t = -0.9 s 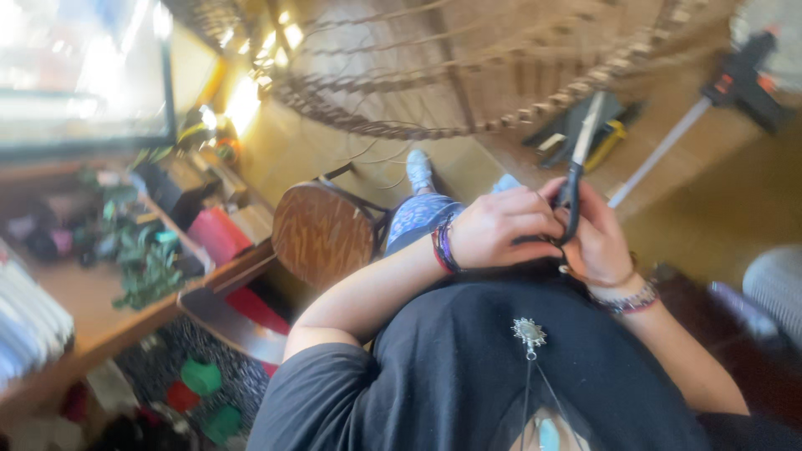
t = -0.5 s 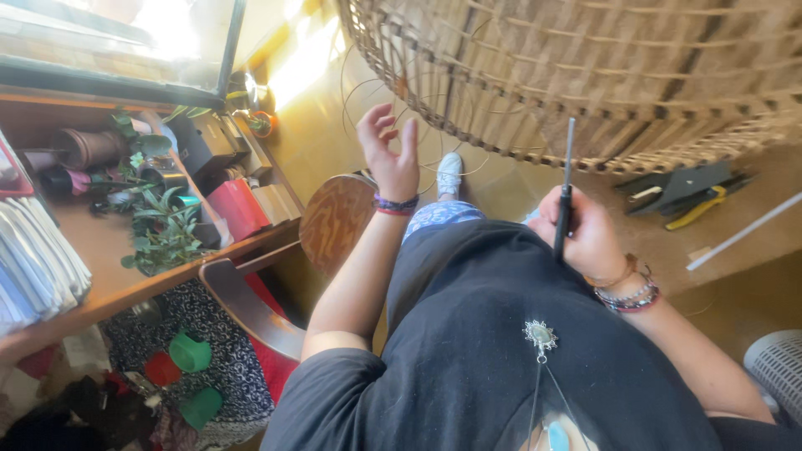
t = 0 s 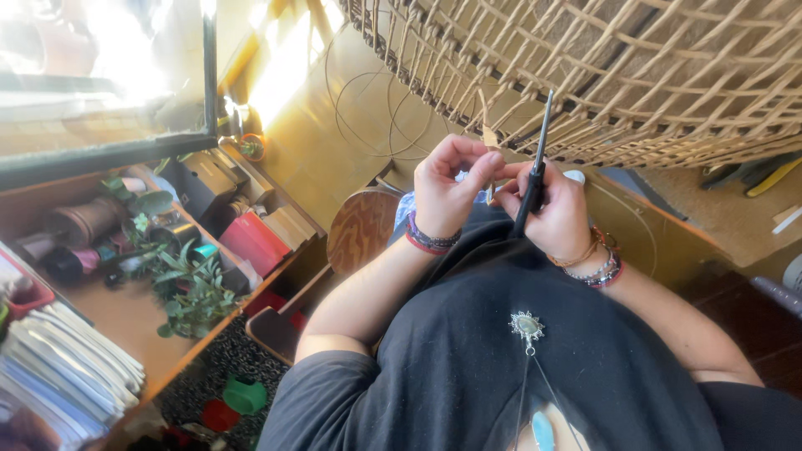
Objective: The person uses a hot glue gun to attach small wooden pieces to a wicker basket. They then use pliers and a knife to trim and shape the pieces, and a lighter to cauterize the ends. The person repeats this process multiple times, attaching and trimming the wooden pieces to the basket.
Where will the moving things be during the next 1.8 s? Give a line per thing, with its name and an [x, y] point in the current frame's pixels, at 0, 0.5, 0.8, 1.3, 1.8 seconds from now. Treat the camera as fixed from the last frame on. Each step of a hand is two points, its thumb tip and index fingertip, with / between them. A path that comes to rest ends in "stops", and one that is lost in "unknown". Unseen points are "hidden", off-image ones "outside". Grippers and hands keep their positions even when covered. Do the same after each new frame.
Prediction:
black-handled scissors: [538, 169] [558, 176] [543, 173] [545, 131] [570, 118]
wicker strand with tape tag: [490, 148] [498, 150] [500, 149] [425, 117] [395, 97]
left hand: [501, 157]/[490, 153] [489, 136]/[496, 131] [486, 140]/[502, 137] [463, 104]/[464, 100] [424, 73]/[439, 71]
right hand: [495, 192]/[523, 196] [502, 200]/[531, 210] [497, 199]/[523, 206] [499, 190]/[518, 153] [549, 185]/[559, 122]

